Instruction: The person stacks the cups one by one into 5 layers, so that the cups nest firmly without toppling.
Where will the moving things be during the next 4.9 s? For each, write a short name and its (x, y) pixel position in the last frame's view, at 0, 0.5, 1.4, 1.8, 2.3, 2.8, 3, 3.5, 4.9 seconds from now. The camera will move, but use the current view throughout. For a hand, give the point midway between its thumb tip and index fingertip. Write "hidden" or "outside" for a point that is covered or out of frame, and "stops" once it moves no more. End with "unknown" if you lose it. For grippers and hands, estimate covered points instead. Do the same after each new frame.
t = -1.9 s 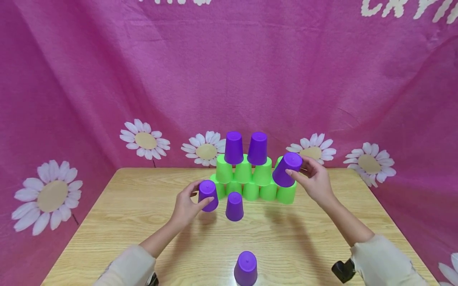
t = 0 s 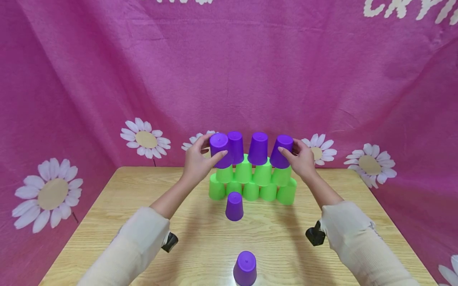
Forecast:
purple plastic cup: (221, 150) (228, 141) (236, 126) (240, 121) (242, 116) (246, 115) (247, 115) (248, 118) (248, 122)
left hand: (223, 143) (230, 134) (239, 119) (242, 113) (244, 107) (248, 106) (249, 106) (250, 109) (250, 113)
right hand: (285, 144) (292, 148) (283, 190) (269, 221) (253, 252) (249, 260) (248, 261) (252, 258) (254, 260)

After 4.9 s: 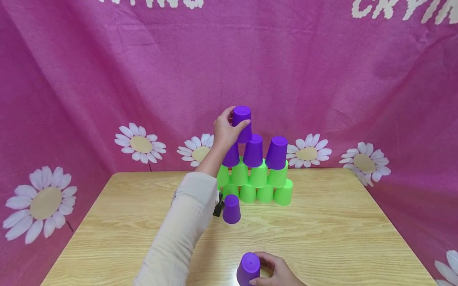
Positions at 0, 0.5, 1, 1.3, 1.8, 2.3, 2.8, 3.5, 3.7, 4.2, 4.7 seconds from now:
purple plastic cup: (248, 269) (249, 263) (254, 247) (259, 237) (263, 218) (265, 204) (265, 189) (267, 169) (270, 162) (280, 143) (283, 128)
left hand: (244, 115) (242, 116) (233, 120) (227, 126) (217, 142) (210, 159) (214, 176) (224, 194) (227, 198) (232, 203) (234, 204)
right hand: (252, 262) (253, 256) (258, 240) (263, 230) (266, 213) (269, 199) (269, 185) (272, 167) (274, 161) (282, 142) (284, 127)

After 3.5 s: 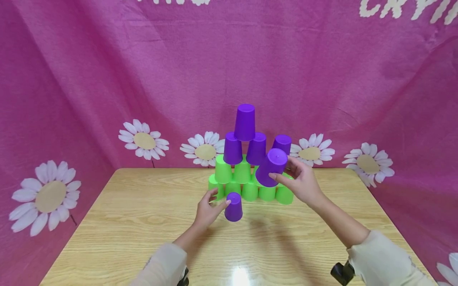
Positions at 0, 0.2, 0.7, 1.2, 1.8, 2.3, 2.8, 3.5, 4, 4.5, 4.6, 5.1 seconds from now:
purple plastic cup: (271, 168) (274, 161) (285, 142) (288, 127) (283, 122) (279, 123) (275, 123) stops
purple plastic cup: (233, 207) (233, 207) (234, 207) (234, 207) (233, 207) (232, 207) (232, 204) (231, 188) (231, 171) (231, 161) (231, 159) (225, 152)
left hand: (227, 192) (229, 196) (234, 201) (236, 202) (237, 204) (234, 203) (235, 199) (233, 183) (233, 168) (233, 159) (233, 158) (228, 151)
right hand: (276, 166) (278, 160) (286, 141) (289, 127) (284, 121) (280, 121) (277, 121) (276, 122) stops

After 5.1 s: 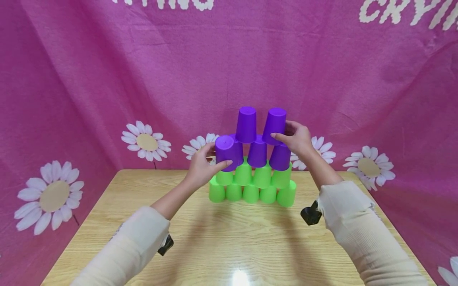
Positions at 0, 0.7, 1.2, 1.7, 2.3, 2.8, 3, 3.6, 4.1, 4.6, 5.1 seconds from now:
purple plastic cup: (227, 153) (232, 131) (239, 115) (246, 104) (254, 100) (258, 97) (259, 97) (264, 96) stops
left hand: (229, 153) (234, 131) (240, 116) (247, 105) (255, 102) (259, 98) (260, 98) (265, 96) stops

